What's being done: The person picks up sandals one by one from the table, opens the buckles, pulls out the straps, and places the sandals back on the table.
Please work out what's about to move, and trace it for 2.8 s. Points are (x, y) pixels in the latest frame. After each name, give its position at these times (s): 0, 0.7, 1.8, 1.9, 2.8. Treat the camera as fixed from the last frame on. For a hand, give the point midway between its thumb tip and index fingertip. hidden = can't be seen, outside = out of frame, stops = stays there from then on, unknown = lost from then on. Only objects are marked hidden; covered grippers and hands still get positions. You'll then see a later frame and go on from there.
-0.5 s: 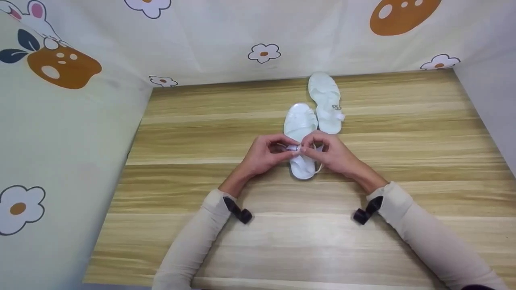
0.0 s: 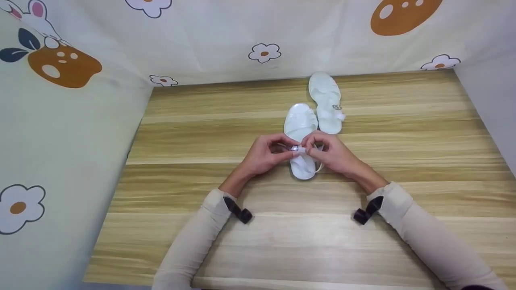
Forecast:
left hand: (294, 152) (293, 150) (284, 140) stops
right hand: (305, 155) (309, 151) (312, 136) (312, 138) (302, 143)

